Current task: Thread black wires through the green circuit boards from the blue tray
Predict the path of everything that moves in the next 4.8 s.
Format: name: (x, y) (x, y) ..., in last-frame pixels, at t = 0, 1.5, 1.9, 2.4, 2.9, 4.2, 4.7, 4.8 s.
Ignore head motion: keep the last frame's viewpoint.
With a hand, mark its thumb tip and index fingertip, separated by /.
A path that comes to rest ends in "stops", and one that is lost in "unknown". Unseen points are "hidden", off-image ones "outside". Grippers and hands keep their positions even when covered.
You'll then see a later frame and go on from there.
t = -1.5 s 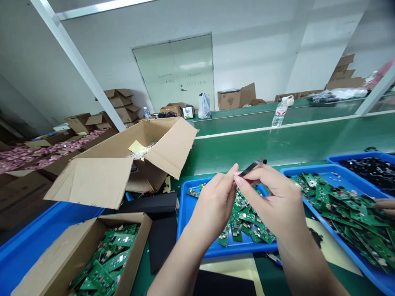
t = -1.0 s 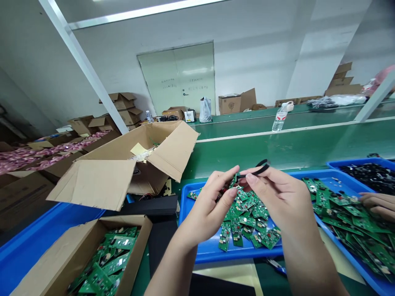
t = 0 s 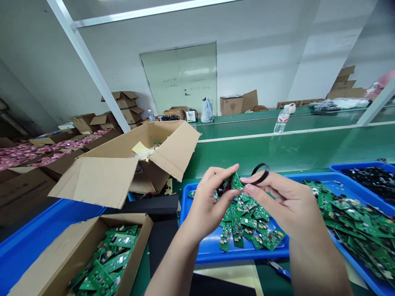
green circuit board: (231, 183) (232, 182) (236, 183) (235, 197) (231, 182) (217, 177) (237, 186) (237, 186)
black flexible strip: (263, 174) (288, 230) (239, 181) (249, 176) (253, 179) (272, 216) (280, 238) (279, 235)
left hand: (239, 191)/(242, 167) (239, 199)/(235, 176) (242, 203)/(243, 180) (239, 195)/(248, 193) (234, 188)/(234, 179) (214, 184)/(227, 181) (224, 188)/(236, 182) (227, 189)/(235, 180)
right hand: (248, 189)/(241, 186) (236, 186)/(246, 202) (241, 178)/(241, 184) (255, 175)/(248, 177) (251, 185)/(245, 168) unknown

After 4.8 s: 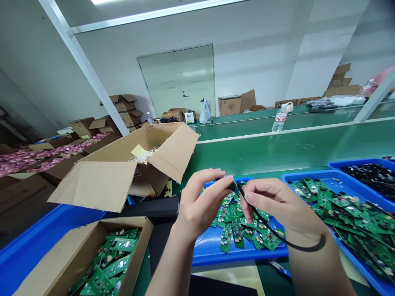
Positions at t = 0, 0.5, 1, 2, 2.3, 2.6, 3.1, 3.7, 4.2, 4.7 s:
green circuit board: (235, 187) (235, 185) (233, 195) (228, 192) (272, 195) (360, 211) hidden hidden hidden hidden
green circuit board: hidden hidden hidden hidden hidden hidden (201, 193) (204, 179) (218, 170) (226, 178)
black flexible strip: (276, 235) (279, 241) (267, 224) (240, 185) (278, 182) (372, 207) (370, 177) (228, 165) (245, 191) (240, 188)
left hand: (225, 190)/(232, 181) (231, 190)/(234, 177) (233, 197)/(241, 175) (223, 180)/(224, 176) (207, 190)/(206, 183) (206, 193)/(204, 188) (206, 190)/(202, 188) (204, 172)/(204, 172) (212, 188)/(218, 188) (231, 197)/(227, 176)
right hand: (243, 196)/(248, 214) (240, 193)/(250, 213) (235, 188)/(245, 202) (226, 194)/(238, 192) (270, 189)/(276, 190) (353, 207)/(357, 208) (349, 181)/(349, 183) (228, 170)/(224, 157) (238, 169)/(257, 142) (232, 171)/(240, 146)

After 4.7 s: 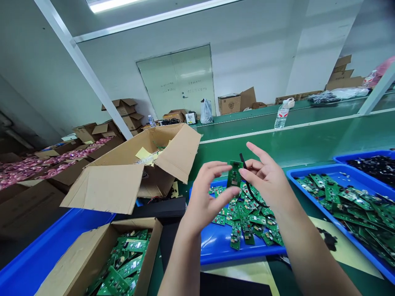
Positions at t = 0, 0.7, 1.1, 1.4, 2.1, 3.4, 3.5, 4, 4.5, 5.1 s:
green circuit board: (234, 176) (224, 178) (226, 179) (226, 177) (231, 182) (222, 171) (223, 171) (213, 168) (229, 177) (238, 180)
black flexible strip: (249, 185) (233, 178) (233, 178) (232, 176) (234, 179) (242, 161) (255, 172) (243, 186) (262, 206) (268, 204)
left hand: (241, 193)/(235, 173) (227, 178)/(234, 172) (226, 176)/(234, 171) (227, 175)/(235, 176) (232, 179)/(231, 193) (225, 178)/(227, 156) (225, 178)/(228, 159) (215, 174)/(215, 161) (228, 181)/(231, 171) (240, 193)/(242, 168)
right hand: (240, 169)/(246, 144) (237, 182)/(225, 160) (236, 182)/(223, 161) (236, 181)/(224, 160) (245, 173)/(240, 149) (240, 185)/(231, 177) (245, 177)/(237, 175) (266, 198)/(252, 194) (250, 178)/(245, 187) (240, 186)/(251, 197)

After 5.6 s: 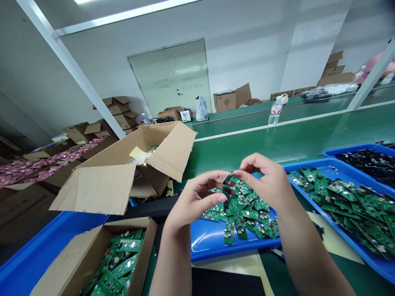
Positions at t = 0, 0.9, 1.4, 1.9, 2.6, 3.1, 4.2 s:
green circuit board: (226, 191) (226, 188) (222, 183) (231, 193) (226, 174) (228, 178) (230, 178)
black flexible strip: (230, 176) (240, 171) (242, 173) (242, 168) (239, 164) (253, 196) (255, 199)
left hand: (228, 200)/(231, 178) (226, 192)/(232, 170) (221, 185)/(225, 166) (231, 195)/(238, 177) (228, 187)/(228, 170) (217, 182)/(226, 174) (231, 190)/(232, 169)
right hand: (236, 168)/(242, 175) (248, 170)/(245, 174) (244, 178)/(247, 183) (248, 165)/(246, 168) (265, 172)/(273, 154) (242, 180)/(237, 197) (235, 187)/(239, 203)

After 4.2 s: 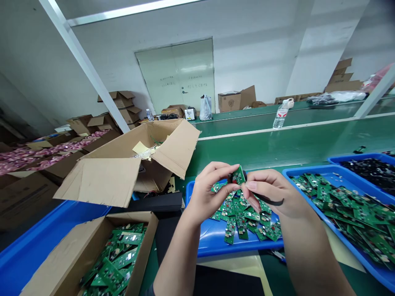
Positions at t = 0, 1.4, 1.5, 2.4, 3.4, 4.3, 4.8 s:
green circuit board: (239, 177) (239, 171) (254, 167) hidden hidden hidden hidden
black flexible strip: (264, 198) (251, 162) (264, 156) (378, 167) (246, 165) (229, 182) (233, 176)
left hand: (239, 188)/(241, 167) (218, 169)/(225, 169) (212, 167)/(217, 173) (235, 199)/(231, 192) (231, 180)/(225, 173) (237, 179)/(227, 185) (236, 177)/(231, 175)
right hand: (244, 185)/(247, 201) (243, 162)/(245, 164) (255, 159)/(258, 159) (349, 168)/(361, 169) (236, 173)/(239, 166) (239, 173)/(224, 171) (235, 176)/(230, 186)

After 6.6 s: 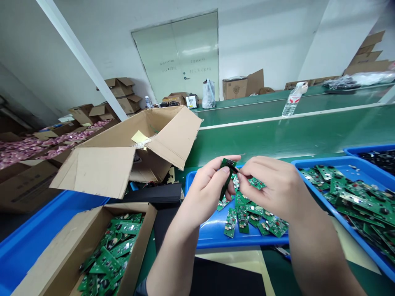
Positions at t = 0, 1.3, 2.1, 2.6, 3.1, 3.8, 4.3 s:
green circuit board: (226, 174) (236, 170) (239, 167) (242, 166) (239, 164) (233, 165) (240, 174)
black flexible strip: (237, 170) (239, 159) (251, 154) (252, 154) (245, 153) (247, 168) (249, 186)
left hand: (230, 169)/(243, 159) (236, 169)/(235, 190) (238, 173)/(251, 158) (241, 174)/(249, 157) (238, 171)/(244, 152) (233, 173)/(246, 151) (249, 191)/(247, 161)
right hand: (244, 174)/(246, 189) (249, 167)/(234, 149) (253, 163)/(251, 169) (251, 164)/(249, 170) (248, 166)/(243, 170) (249, 172)/(252, 190) (242, 181)/(255, 198)

